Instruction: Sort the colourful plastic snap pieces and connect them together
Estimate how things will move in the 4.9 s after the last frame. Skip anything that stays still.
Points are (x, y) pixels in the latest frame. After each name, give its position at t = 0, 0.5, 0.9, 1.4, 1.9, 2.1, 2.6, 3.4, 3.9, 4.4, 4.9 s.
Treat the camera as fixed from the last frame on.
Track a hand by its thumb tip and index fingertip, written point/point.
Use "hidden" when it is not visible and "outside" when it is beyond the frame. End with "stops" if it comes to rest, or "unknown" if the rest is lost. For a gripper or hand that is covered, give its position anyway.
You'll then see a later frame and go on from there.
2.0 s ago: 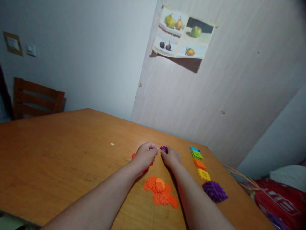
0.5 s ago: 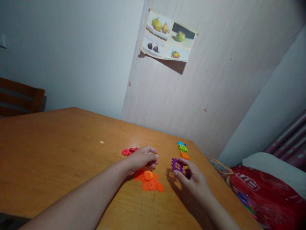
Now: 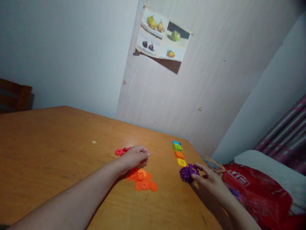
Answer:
purple square grid piece: (192, 170) (189, 172) (189, 172) (188, 172) (182, 170) (175, 165) (165, 150) (167, 139) stops
stack of purple square pieces: (187, 176) (188, 175) (189, 174) (187, 174) (182, 172) (175, 166) (165, 151) (167, 140) stops
left hand: (150, 156)/(148, 156) (150, 156)/(148, 157) (150, 156)/(147, 157) (149, 157)/(147, 157) (149, 157)/(147, 157) (147, 157)/(147, 158) (147, 158)/(147, 159) (150, 164)/(151, 165) (149, 164)/(150, 165) (147, 157)/(147, 159) (138, 142)/(136, 146)
right hand: (194, 175)/(193, 166) (191, 183)/(189, 164) (189, 182)/(185, 170) (190, 183)/(184, 171) (184, 180)/(181, 173) (176, 174)/(175, 168) (166, 157)/(167, 152) (168, 145)/(168, 142) (167, 143)/(167, 140) (171, 133)/(173, 131) (166, 151)/(169, 162)

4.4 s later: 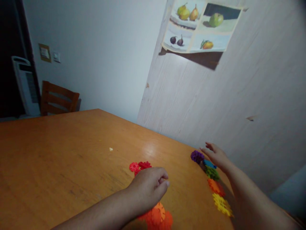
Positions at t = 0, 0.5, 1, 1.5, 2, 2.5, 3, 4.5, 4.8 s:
red stick piece: hidden hidden (147, 166) (153, 166) (159, 166) (172, 187) (188, 185) (187, 184) (186, 182)
red square frame piece: hidden hidden hidden hidden hidden hidden hidden (151, 177) (161, 183)
left hand: (167, 184)/(168, 186) (157, 158)/(155, 162) (142, 154)/(142, 155) unknown
right hand: (201, 148)/(204, 144) (197, 183)/(202, 201) (175, 198)/(177, 206) (176, 199)/(177, 207) (178, 194)/(176, 189) (177, 194)/(173, 189) (188, 190)/(194, 201) (190, 190)/(188, 188) (185, 192)/(182, 183)

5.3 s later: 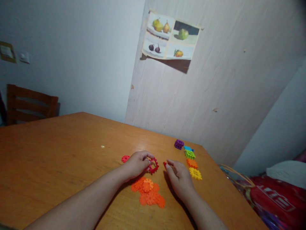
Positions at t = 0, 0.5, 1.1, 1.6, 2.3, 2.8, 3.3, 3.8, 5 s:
red square frame piece: (152, 165) (157, 166) (166, 162) (175, 158) (174, 155) stops
red square grid piece: hidden hidden hidden (137, 158) (137, 158) (137, 158) (137, 158) (136, 159) (157, 155)
left hand: (151, 164)/(154, 160) (155, 165)/(157, 161) (151, 159)/(154, 155) (129, 142)/(130, 144) (128, 144)/(130, 147) stops
right hand: (167, 167)/(166, 163) (159, 175)/(160, 164) (169, 169)/(170, 161) (177, 162)/(177, 161) (177, 160)/(175, 161) (178, 157)/(175, 155) (156, 155)/(154, 154) (143, 160)/(142, 161) (161, 154)/(160, 153)

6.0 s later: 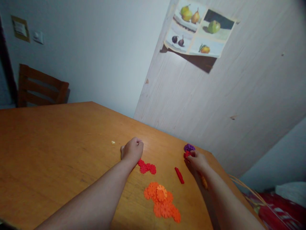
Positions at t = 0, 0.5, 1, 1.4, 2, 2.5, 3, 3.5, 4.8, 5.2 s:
red stick piece: (179, 175) (179, 175) (179, 175) (179, 175) (179, 170) (195, 157) (194, 156) (194, 157) (194, 161) (194, 161)
right hand: (187, 157)/(188, 158) (188, 159)/(188, 160) (188, 160)/(185, 159) (188, 158)/(186, 157) (182, 173)/(185, 175) (197, 161)/(198, 162) (195, 159)/(196, 161) (195, 160)/(196, 161) (194, 182)/(195, 189) (192, 180)/(196, 188)

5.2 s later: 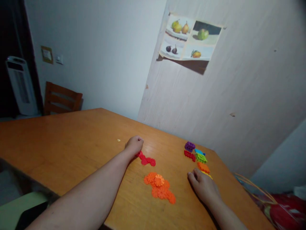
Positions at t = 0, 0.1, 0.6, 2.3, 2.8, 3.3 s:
small red gear piece: (153, 162) (153, 162) (152, 163) (174, 156) (187, 158) hidden
left hand: (143, 142)/(142, 145) (144, 142)/(143, 145) (148, 161)/(150, 162) (173, 157)/(171, 156) (188, 162)/(186, 158) unknown
right hand: (190, 174)/(194, 182) (190, 174)/(194, 182) (188, 175)/(192, 182) (217, 167)/(213, 171) (214, 166)/(210, 171) (214, 166)/(210, 171)

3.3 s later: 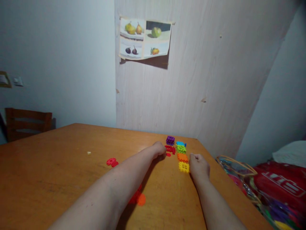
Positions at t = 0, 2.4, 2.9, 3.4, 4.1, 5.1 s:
small red gear piece: (112, 171) (112, 171) (112, 171) (112, 171) hidden (118, 169)

